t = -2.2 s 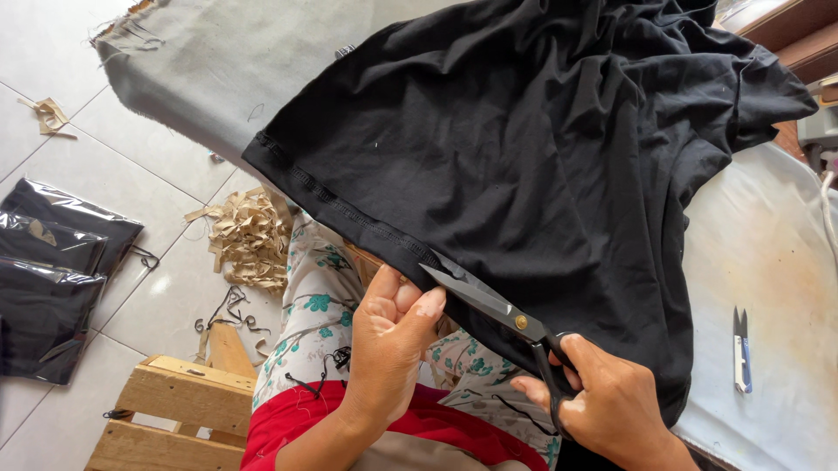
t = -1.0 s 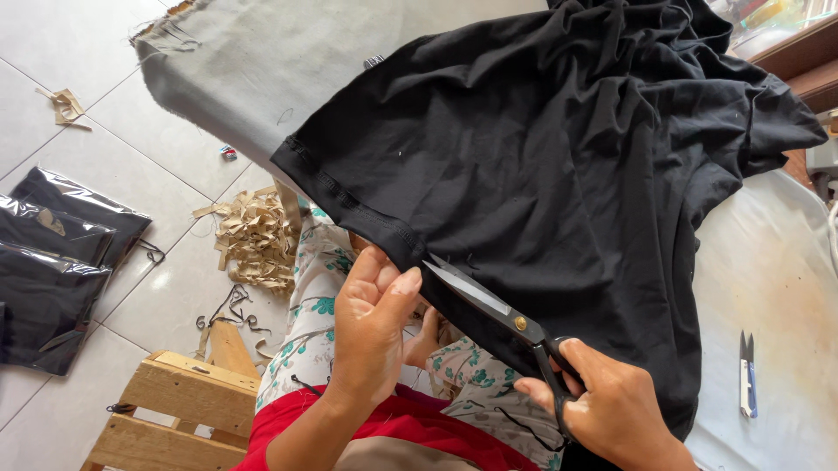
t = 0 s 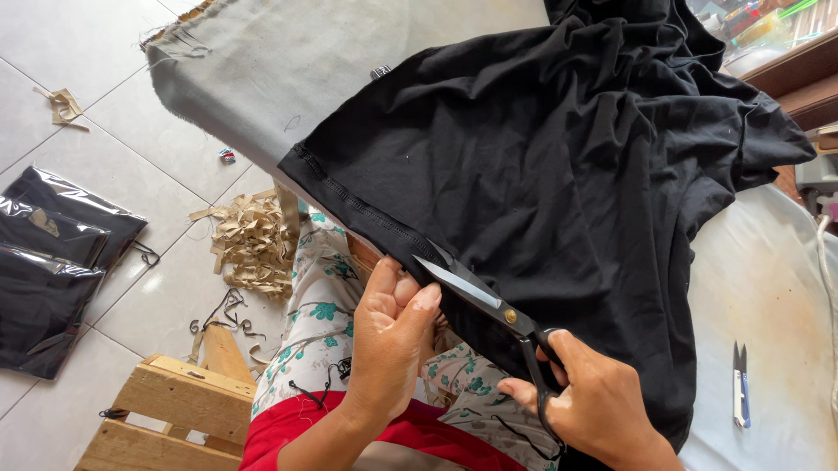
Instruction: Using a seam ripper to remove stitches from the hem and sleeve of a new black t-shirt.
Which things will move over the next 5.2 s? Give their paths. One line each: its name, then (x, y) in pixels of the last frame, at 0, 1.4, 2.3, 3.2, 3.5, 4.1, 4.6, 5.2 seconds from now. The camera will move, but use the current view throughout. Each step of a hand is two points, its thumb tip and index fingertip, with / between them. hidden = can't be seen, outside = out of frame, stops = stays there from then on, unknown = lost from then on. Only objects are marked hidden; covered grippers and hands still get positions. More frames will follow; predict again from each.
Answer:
black t-shirt: (566, 191) (557, 182) (557, 168) (552, 161) (547, 157) (552, 157) stops
large black-handled tailor scissors: (511, 315) (498, 296) (485, 274) (464, 251) (467, 251) (458, 243) (465, 248) (469, 245)
left hand: (438, 298)/(435, 256) (408, 273)/(399, 223) (382, 240)/(382, 199) (368, 221)/(369, 181) (364, 222)/(368, 184) (346, 203)/(354, 167) (368, 222)/(358, 169) (392, 235)/(384, 183)
right hand: (505, 394)/(550, 375) (501, 364)/(542, 360) (486, 351)/(527, 335) (463, 326)/(508, 311) (478, 313)/(513, 315) (458, 319)/(502, 305) (462, 328)/(506, 307) (464, 320)/(507, 308)

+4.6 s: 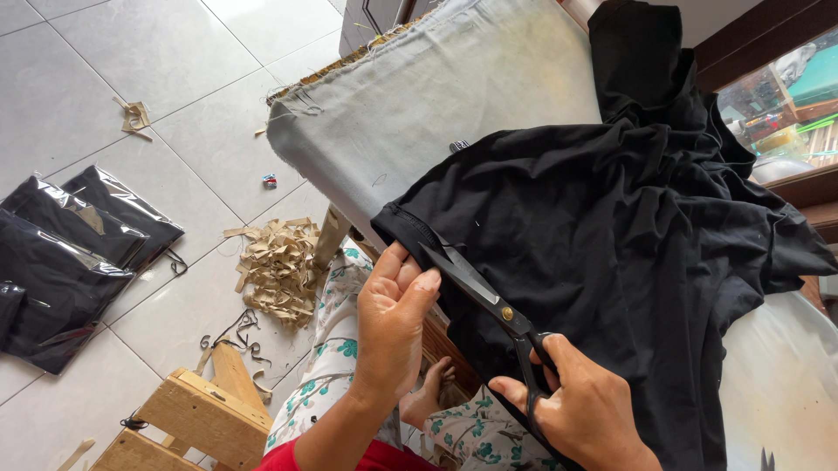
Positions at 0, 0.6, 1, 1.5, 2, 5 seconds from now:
black t-shirt: (618, 254) (623, 256) (630, 258) (638, 294) (646, 306) (776, 207)
large black-handled tailor scissors: (507, 314) (512, 312) (523, 314) (766, 437) outside outside
left hand: (438, 282)/(432, 232) (458, 297)/(454, 248) (474, 309)/(478, 264) (483, 334)/(488, 310) (480, 343)/(487, 320) (498, 34)/(519, 32)
right hand: (496, 392)/(541, 378) (500, 385)/(543, 380) (512, 382)/(549, 400) (728, 470)/outside (776, 455)/(778, 455) outside

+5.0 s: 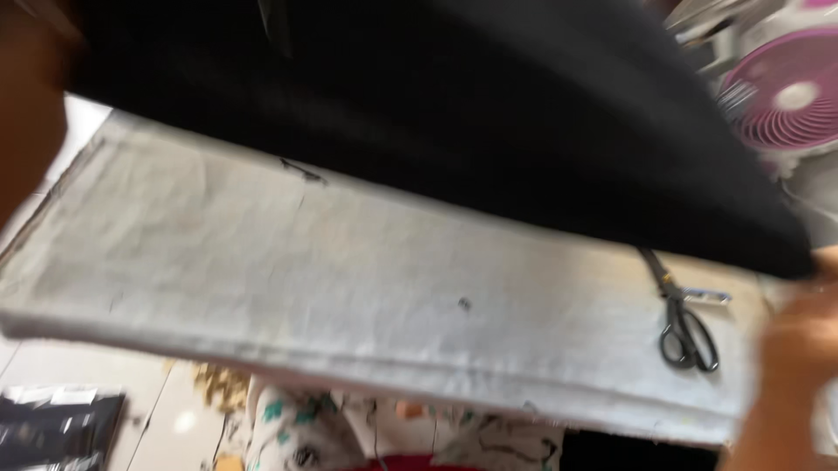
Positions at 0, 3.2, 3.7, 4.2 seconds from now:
black t-shirt: (432, 105) (356, 259) (388, 221) (381, 231)
large black-handled tailor scissors: (670, 288) (670, 268) (682, 289) (694, 310)
left hand: (101, 109)/(128, 91) (340, 413)/(332, 392) (370, 403)/(378, 375) (423, 382)/(414, 402)
right hand: (740, 252)/(743, 255) (691, 326)/(694, 308) unknown

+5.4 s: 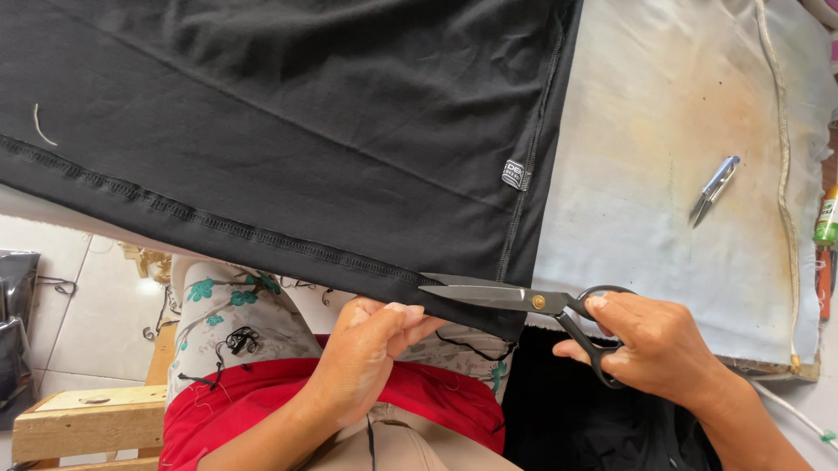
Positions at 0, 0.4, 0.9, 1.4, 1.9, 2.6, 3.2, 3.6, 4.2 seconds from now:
black t-shirt: (327, 118) (326, 119) (323, 118) (320, 120) (316, 113) (314, 113) (302, 108) stops
large black-handled tailor scissors: (538, 302) (535, 305) (530, 304) (534, 306) (519, 300) (520, 298) (509, 291) (491, 284) (495, 284)
left hand: (420, 316)/(414, 350) (407, 305)/(347, 350) (407, 306)/(355, 355) (393, 302)/(404, 330) (395, 305)/(342, 341) (364, 291)/(369, 310) (369, 293)/(316, 335) (371, 299)/(335, 334) (373, 296)/(384, 316)
right hand: (558, 354)/(607, 336) (552, 368)/(597, 337) (545, 367)/(603, 347) (553, 360)/(607, 352) (535, 362)/(589, 339) (539, 352)/(594, 344) (529, 347)/(585, 341) (508, 358)/(559, 323) (515, 347)/(563, 330)

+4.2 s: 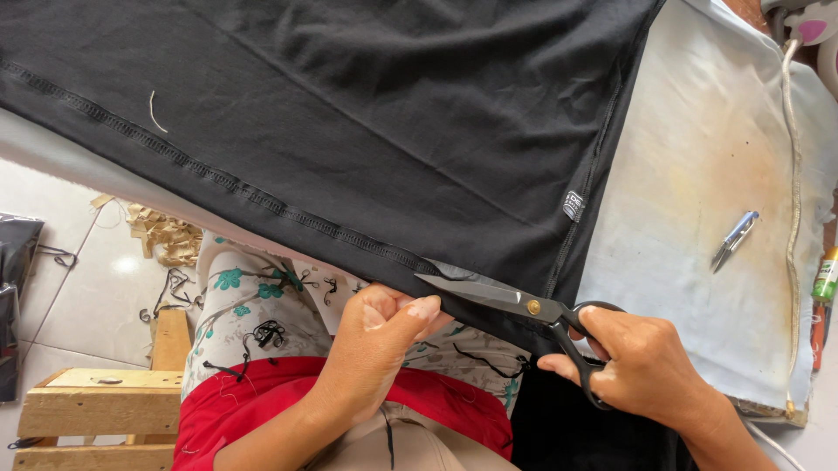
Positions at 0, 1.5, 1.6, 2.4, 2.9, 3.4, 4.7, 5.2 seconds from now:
black t-shirt: (386, 120) (379, 110) (376, 109) (367, 99) (359, 89) (351, 86) (367, 70) (371, 66)
large black-handled tailor scissors: (533, 306) (513, 291) (516, 290) (507, 279) (490, 271) (479, 268) (476, 265) (473, 263)
left hand: (437, 308)/(443, 328) (379, 276)/(372, 297) (379, 278)/(376, 297) (362, 273)/(366, 286) (349, 267)/(370, 255) (320, 249)/(321, 264) (319, 253)/(342, 229) (315, 246)/(329, 234)
right hand: (548, 368)/(597, 357) (525, 358)/(570, 341) (531, 350)/(574, 342) (527, 337)/(585, 342) (506, 339)/(554, 325) (487, 347)/(533, 317) (486, 340)/(533, 315) (490, 324)/(544, 326)

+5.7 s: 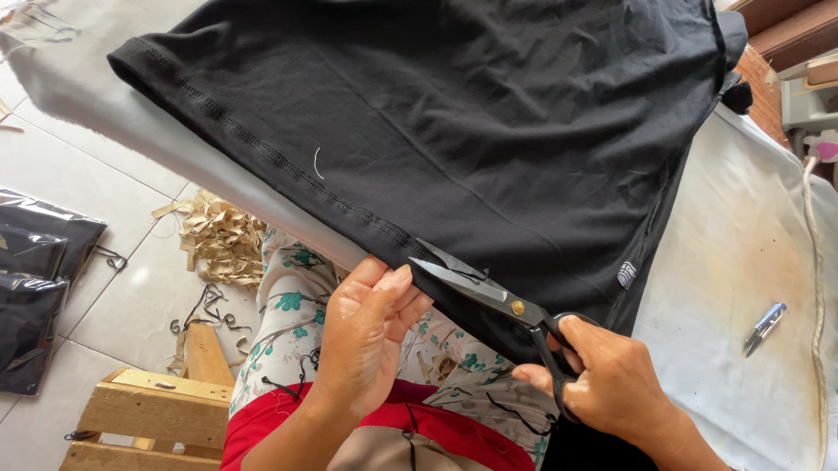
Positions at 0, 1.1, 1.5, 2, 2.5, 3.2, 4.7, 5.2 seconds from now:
black t-shirt: (487, 144) (487, 129) (482, 127) (486, 121) (487, 120) (509, 111) (529, 154) (527, 159)
large black-handled tailor scissors: (517, 307) (505, 294) (500, 291) (488, 280) (480, 279) (527, 301) (796, 336) (796, 336)
left hand: (408, 277)/(396, 294) (393, 263)/(410, 247) (387, 260)/(388, 272) (379, 256)/(391, 251) (373, 257)/(378, 258) (354, 256)/(358, 231) (186, 230)/(181, 240) (315, 172)/(308, 186)
right hand: (519, 380)/(569, 367) (511, 366)/(563, 360) (513, 354)/(565, 363) (499, 352)/(550, 348) (490, 366)/(529, 349) (530, 392)/(544, 396) (438, 328)/(432, 307) (424, 435)/(406, 410)

